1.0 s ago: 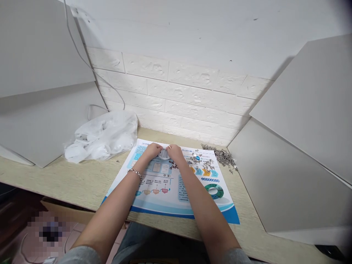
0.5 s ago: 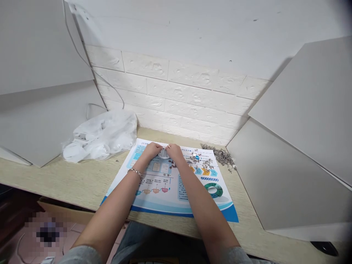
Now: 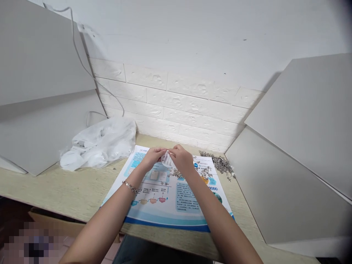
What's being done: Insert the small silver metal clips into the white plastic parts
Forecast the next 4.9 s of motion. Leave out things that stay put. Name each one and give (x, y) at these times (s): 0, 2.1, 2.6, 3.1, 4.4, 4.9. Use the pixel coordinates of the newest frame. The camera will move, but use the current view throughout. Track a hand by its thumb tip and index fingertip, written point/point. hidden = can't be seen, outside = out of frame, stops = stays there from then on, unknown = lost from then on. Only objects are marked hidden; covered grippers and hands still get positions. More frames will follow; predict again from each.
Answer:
white plastic part: (167, 159) (173, 159) (173, 159) (173, 159) (176, 156) (177, 155)

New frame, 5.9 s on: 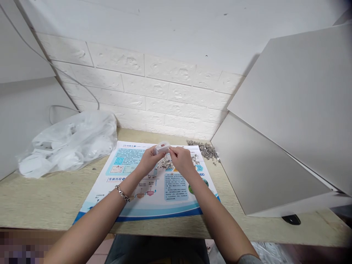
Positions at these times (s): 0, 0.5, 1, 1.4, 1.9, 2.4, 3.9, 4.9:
left hand: (166, 154)/(165, 154) (165, 152)/(162, 156) (165, 153)/(168, 145) (166, 154)/(168, 151) (166, 156)/(171, 151) (166, 155)/(169, 152) (168, 156)/(172, 145) unknown
right hand: (171, 150)/(170, 159) (172, 150)/(168, 155) (172, 150)/(170, 155) (173, 150)/(170, 155) (173, 149)/(176, 158) (173, 149)/(173, 158) (173, 149)/(170, 152) (174, 150)/(169, 146)

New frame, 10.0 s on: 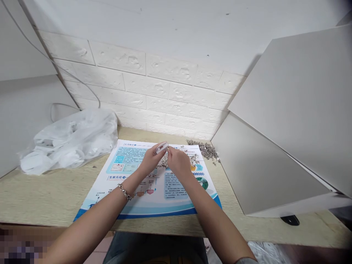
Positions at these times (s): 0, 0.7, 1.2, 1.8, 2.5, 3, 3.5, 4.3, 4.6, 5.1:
right hand: (170, 151)/(168, 153) (170, 151)/(169, 152) (173, 147)/(171, 146) (169, 150)/(168, 146) (170, 150)/(168, 151) (170, 150)/(167, 152) (169, 150)/(167, 153) (170, 150)/(167, 152) (169, 150)/(167, 154) (169, 151)/(168, 157)

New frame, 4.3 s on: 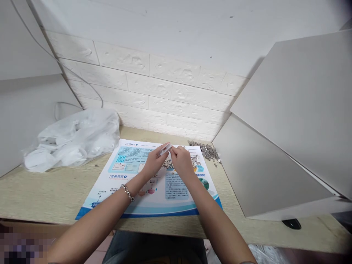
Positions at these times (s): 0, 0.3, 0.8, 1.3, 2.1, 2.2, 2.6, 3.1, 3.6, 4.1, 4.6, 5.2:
right hand: (172, 150)/(169, 152) (171, 151)/(169, 154) (171, 151)/(170, 158) (171, 151)/(171, 159) (171, 152)/(167, 150) (170, 153)/(167, 150) (170, 152)/(167, 150) (171, 152)/(169, 151) (171, 150)/(168, 153) (172, 152)/(169, 153) (173, 152)/(169, 151) (173, 152)/(169, 155)

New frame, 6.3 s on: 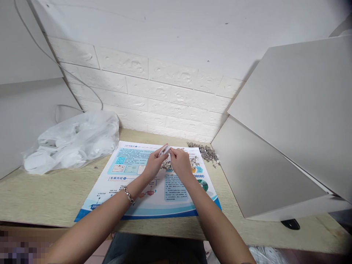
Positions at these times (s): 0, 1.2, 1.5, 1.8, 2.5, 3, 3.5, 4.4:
white plastic part: (164, 150) (164, 150) (164, 151) (164, 150) (165, 151) (165, 154) (164, 155) (163, 157)
left hand: (169, 154)/(170, 146) (168, 154)/(169, 147) (168, 154)/(170, 148) (168, 154)/(169, 146) (169, 153)/(171, 146) (167, 151)/(171, 149) (165, 151)/(169, 156) (164, 151)/(166, 152)

